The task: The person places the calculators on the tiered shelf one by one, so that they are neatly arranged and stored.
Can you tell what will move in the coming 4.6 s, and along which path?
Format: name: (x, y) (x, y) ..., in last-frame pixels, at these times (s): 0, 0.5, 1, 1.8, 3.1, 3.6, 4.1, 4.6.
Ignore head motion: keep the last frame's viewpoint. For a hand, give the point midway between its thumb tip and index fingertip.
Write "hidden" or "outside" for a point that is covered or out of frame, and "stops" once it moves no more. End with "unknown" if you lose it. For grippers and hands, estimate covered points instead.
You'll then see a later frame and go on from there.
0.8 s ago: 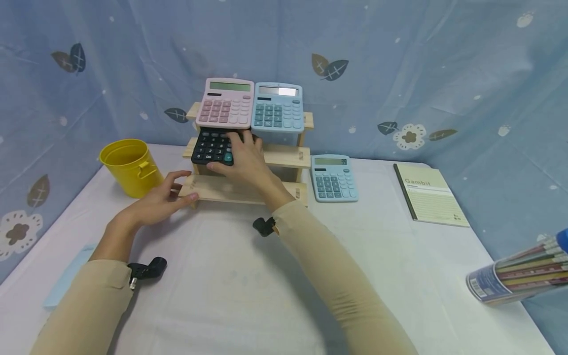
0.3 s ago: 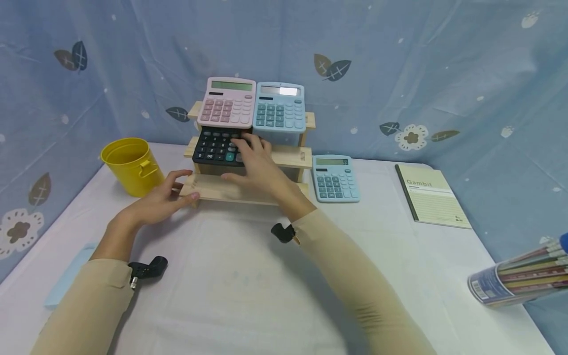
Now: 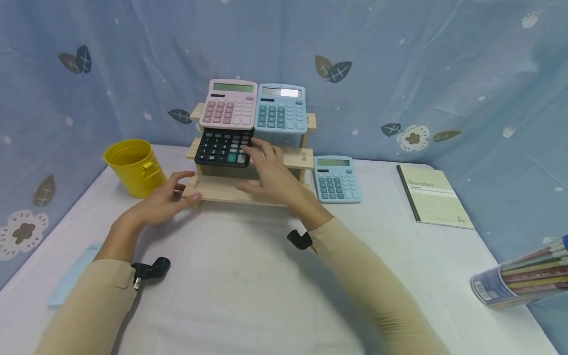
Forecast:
right hand: (240, 166) (261, 179) (294, 185) (324, 170) (327, 170) (331, 172) (343, 167) (344, 167)

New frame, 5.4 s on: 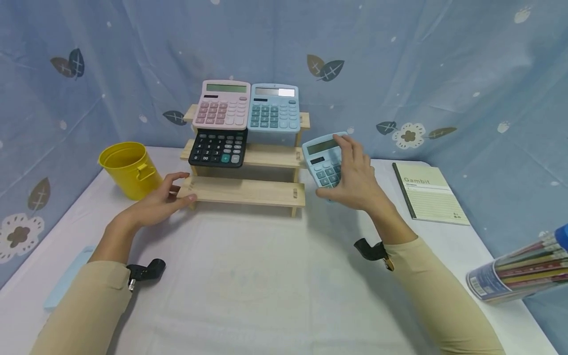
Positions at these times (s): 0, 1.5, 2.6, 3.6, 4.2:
light blue calculator: (331, 166) (284, 171) (274, 156) (269, 150) (268, 151)
right hand: (328, 162) (278, 175) (266, 154) stops

